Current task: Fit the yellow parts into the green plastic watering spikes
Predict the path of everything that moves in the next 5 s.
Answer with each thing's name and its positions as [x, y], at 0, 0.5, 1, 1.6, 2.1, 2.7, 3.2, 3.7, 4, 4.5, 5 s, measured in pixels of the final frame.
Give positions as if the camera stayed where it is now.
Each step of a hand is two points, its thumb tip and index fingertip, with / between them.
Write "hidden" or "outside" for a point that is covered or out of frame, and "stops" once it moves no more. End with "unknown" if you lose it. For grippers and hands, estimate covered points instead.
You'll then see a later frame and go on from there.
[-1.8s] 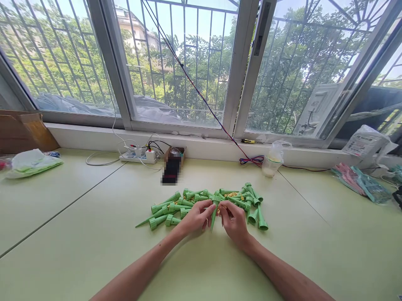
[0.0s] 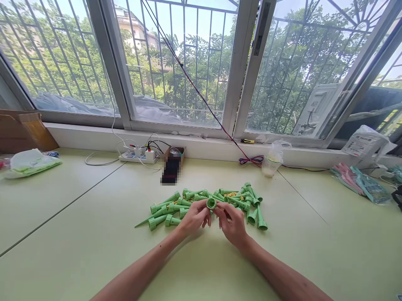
left hand: [213, 208]/[219, 210] [210, 195]/[216, 199] [212, 198]/[212, 198] [214, 201]/[216, 200] [215, 204]/[218, 198] [216, 207]/[219, 199] [216, 207]/[219, 200] [211, 200]/[219, 205] [212, 200]/[219, 202] [216, 206]/[220, 205] [216, 208]/[215, 203]
right hand: [219, 209]/[213, 210] [218, 210]/[213, 213] [215, 213]/[209, 219] [219, 208]/[213, 210] [220, 207]/[216, 211] [221, 206]/[218, 210] stops

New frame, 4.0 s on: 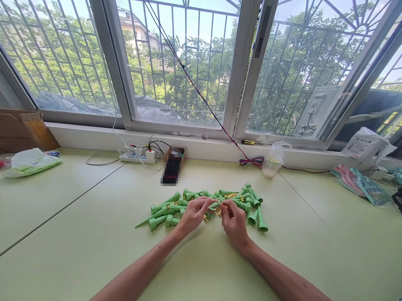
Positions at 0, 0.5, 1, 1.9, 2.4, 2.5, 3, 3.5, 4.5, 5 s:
left hand: [213, 201]/[220, 203] [217, 207]/[220, 206] [217, 209]/[215, 203] [217, 209]/[216, 200] [211, 203]/[216, 203] [212, 202]/[215, 204] [212, 200]/[213, 205] [213, 201]/[212, 206] stops
right hand: [222, 206]/[221, 211] [222, 205]/[221, 212] [221, 205]/[220, 210] [220, 207]/[219, 212] [220, 208]/[219, 211] [220, 208]/[219, 211] [218, 209]/[216, 212] stops

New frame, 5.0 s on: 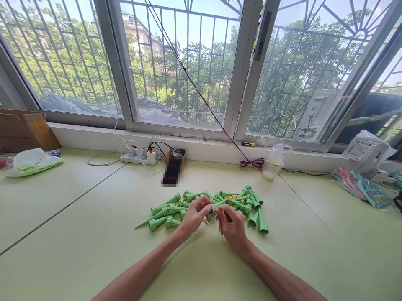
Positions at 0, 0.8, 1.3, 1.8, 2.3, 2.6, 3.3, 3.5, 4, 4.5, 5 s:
green plastic watering spike: [214, 208] [219, 202] [220, 201] [220, 201] [218, 204] [217, 206] stops
left hand: [214, 205]/[212, 210] [217, 210]/[217, 205] [218, 212]/[220, 199] [217, 211]/[221, 199] [216, 212]/[218, 202] [217, 212]/[218, 202] [215, 203]/[215, 209] [217, 206]/[217, 207] [219, 209]/[217, 207] [221, 210]/[218, 210] [221, 212]/[217, 210]
right hand: [218, 211]/[216, 216] [223, 207]/[221, 213] [223, 206]/[222, 212] [223, 206]/[222, 212] [223, 207]/[222, 212] [222, 207]/[222, 213] [222, 207]/[221, 214] [223, 207]/[222, 213] [224, 206]/[224, 212] stops

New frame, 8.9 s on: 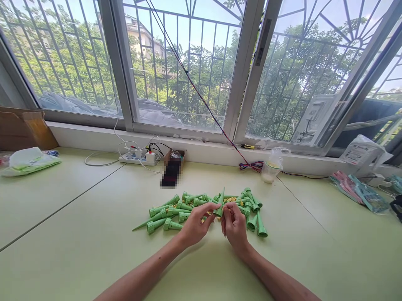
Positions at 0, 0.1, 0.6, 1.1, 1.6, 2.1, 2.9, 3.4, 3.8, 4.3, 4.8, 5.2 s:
left hand: [216, 214]/[222, 208] [215, 214]/[222, 208] [217, 214]/[220, 212] [217, 215]/[218, 198] [217, 215]/[221, 203] [216, 214]/[221, 203] [217, 215]/[222, 204] [217, 209]/[222, 207] [219, 213]/[218, 207] stops

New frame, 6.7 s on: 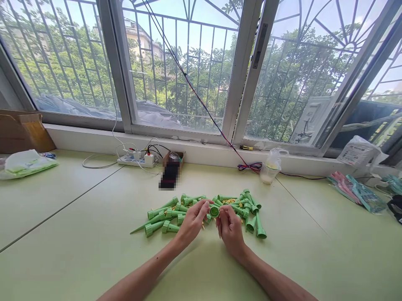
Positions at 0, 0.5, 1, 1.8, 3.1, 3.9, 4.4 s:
left hand: [209, 203]/[215, 204] [212, 209]/[214, 204] [215, 212]/[215, 201] [216, 214]/[217, 208] [216, 214]/[216, 208] [214, 208]/[215, 212] [211, 203]/[212, 212]

